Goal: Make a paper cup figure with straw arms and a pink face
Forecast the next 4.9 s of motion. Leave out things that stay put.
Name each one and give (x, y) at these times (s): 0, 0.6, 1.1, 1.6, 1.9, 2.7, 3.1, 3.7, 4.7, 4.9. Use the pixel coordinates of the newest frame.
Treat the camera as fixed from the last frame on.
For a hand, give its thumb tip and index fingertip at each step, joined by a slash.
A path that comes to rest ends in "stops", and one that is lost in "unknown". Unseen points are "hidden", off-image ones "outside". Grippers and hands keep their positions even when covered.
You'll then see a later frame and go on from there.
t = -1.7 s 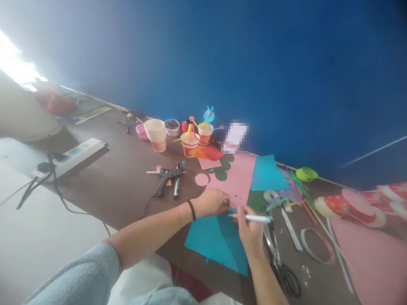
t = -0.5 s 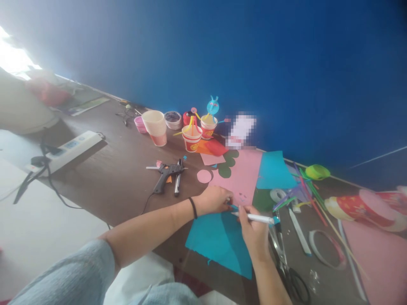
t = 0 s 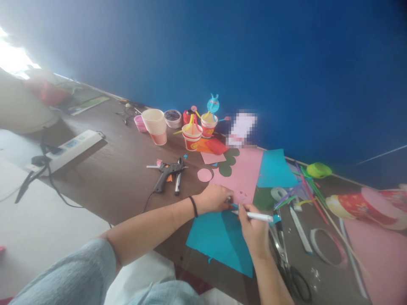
white pen: (255, 216) (255, 216) (256, 216) (257, 216) (255, 215) (255, 216) (255, 216) (278, 226) (267, 239) (265, 238)
left hand: (232, 208)/(231, 203) (232, 208)/(230, 203) (232, 208)/(231, 203) (232, 208)/(231, 203) (233, 208)/(231, 203) (232, 208)/(230, 203) (232, 208)/(230, 203) (233, 205)/(234, 206) (229, 216)/(238, 222) (230, 217)/(237, 222)
right hand: (240, 206)/(239, 212) (240, 207)/(240, 216) (240, 206)/(239, 212) (241, 206)/(240, 213) (240, 206)/(239, 213) (240, 206)/(239, 214) (240, 207)/(239, 214) (263, 214)/(259, 221) (253, 225)/(250, 229) (252, 225)/(249, 229)

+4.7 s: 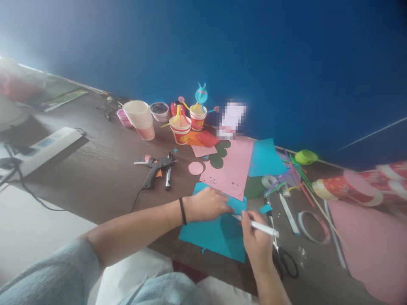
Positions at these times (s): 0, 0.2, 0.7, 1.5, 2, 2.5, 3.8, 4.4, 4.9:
white pen: (257, 225) (255, 225) (255, 226) (257, 225) (257, 224) (258, 224) (257, 223) (269, 225) (286, 233)
left hand: (221, 208)/(230, 212) (221, 208)/(229, 213) (221, 207)/(230, 213) (221, 208)/(232, 212) (221, 208)/(231, 212) (221, 208)/(232, 212) (222, 208)/(232, 212) (224, 207)/(232, 211) (228, 192)/(234, 184)
right hand: (243, 214)/(241, 218) (243, 213)/(241, 218) (242, 214)/(239, 219) (243, 213)/(241, 218) (243, 212)/(241, 218) (243, 212)/(241, 219) (243, 212)/(241, 217) (261, 211)/(254, 221) (281, 220)/(269, 221)

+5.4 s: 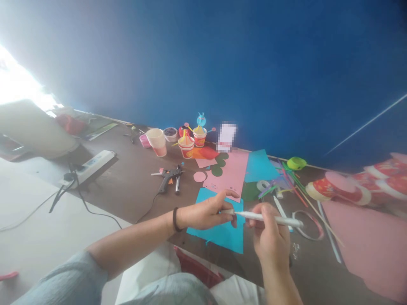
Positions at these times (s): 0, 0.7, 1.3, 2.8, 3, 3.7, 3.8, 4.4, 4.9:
white pen: (268, 219) (248, 242) (294, 236) (264, 217) stops
left hand: (234, 218)/(241, 203) (223, 243)/(239, 221) (207, 230)/(213, 211) (202, 220)/(202, 218) (196, 212)/(187, 221) (203, 218)/(198, 223) (207, 220)/(203, 224) (208, 226)/(207, 226) (207, 229)/(207, 227)
right hand: (263, 204)/(254, 216) (240, 228)/(237, 240) (290, 233)/(292, 223) (249, 237)/(250, 234) (248, 238)/(248, 234) (247, 235)/(244, 230) (243, 230)/(241, 226) (236, 220)/(235, 217) (266, 217)/(265, 216)

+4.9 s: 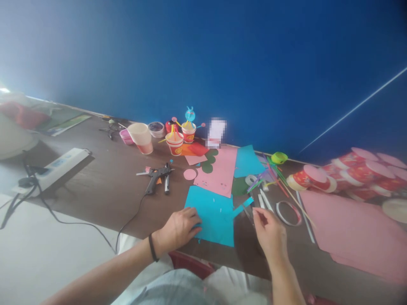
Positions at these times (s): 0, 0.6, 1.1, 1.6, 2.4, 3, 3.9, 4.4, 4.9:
black hot glue gun: (157, 175) (157, 175) (157, 175) (157, 175) (157, 175) (157, 175) (144, 175) (223, 239) (255, 243)
large blue paper sheet: (210, 214) (210, 214) (210, 214) (208, 215) (205, 221) stops
left hand: (200, 228)/(199, 226) (201, 231)/(200, 228) (201, 238)/(200, 228) (203, 250)/(202, 227) (193, 285)/(204, 260) (192, 269)/(199, 256) (141, 188)/(142, 189) (205, 260)/(216, 272) (206, 200)/(206, 196)
right hand: (255, 212)/(254, 210) (225, 217)/(225, 214) (224, 217)/(224, 214) (233, 222)/(232, 217) (222, 224)/(222, 219) (221, 225)/(222, 220) (218, 228)/(220, 222) (209, 260)/(198, 240) (241, 244)/(236, 241)

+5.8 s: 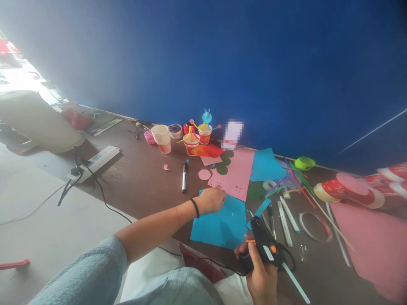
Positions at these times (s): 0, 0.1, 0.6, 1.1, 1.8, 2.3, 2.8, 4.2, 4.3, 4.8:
black hot glue gun: (265, 242) (266, 241) (253, 216) (254, 216) (252, 227) (241, 227) (241, 227) (245, 234) stops
tiny blue paper piece: (225, 196) (225, 198) (227, 213) (230, 212) (222, 197) (223, 198) (223, 200) (227, 204) stops
left hand: (222, 202)/(223, 202) (221, 204)/(224, 204) (221, 214)/(224, 212) (229, 211)/(232, 213) (221, 195)/(224, 201) (223, 197)/(224, 204) (223, 198)/(224, 206) (226, 201)/(228, 210) stops
right hand: (251, 241)/(245, 243) (251, 238)/(247, 236) (234, 217)/(237, 215) (235, 216)/(240, 213) (239, 233)/(239, 231) (228, 236)/(231, 230) (230, 232)/(234, 230) (233, 239)/(238, 237) (233, 237)/(238, 242) (233, 242)/(238, 244)

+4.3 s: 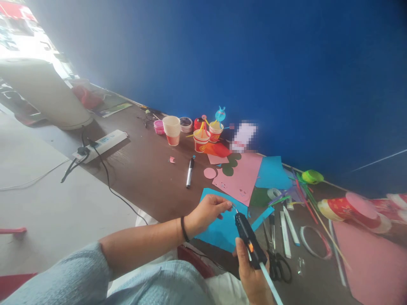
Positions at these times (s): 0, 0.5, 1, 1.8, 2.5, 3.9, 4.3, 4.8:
black hot glue gun: (249, 240) (249, 240) (250, 241) (249, 241) (250, 239) (245, 240) (253, 239) (253, 231)
tiny blue paper piece: (233, 206) (234, 205) (235, 208) (235, 209) (235, 207) (223, 209) (223, 211) hidden
left hand: (234, 203)/(233, 212) (235, 203)/(235, 211) (236, 206)/(236, 213) (236, 206)/(237, 213) (236, 207)/(237, 215) (222, 210)/(225, 208) (222, 213)/(224, 213) (239, 224)/(241, 225)
right hand: (236, 240)/(240, 245) (238, 245)/(240, 248) (239, 245)/(241, 250) (238, 244)/(240, 250) (240, 243)/(241, 247) (238, 250)/(236, 262) (247, 240)/(243, 261) (240, 237)/(237, 244)

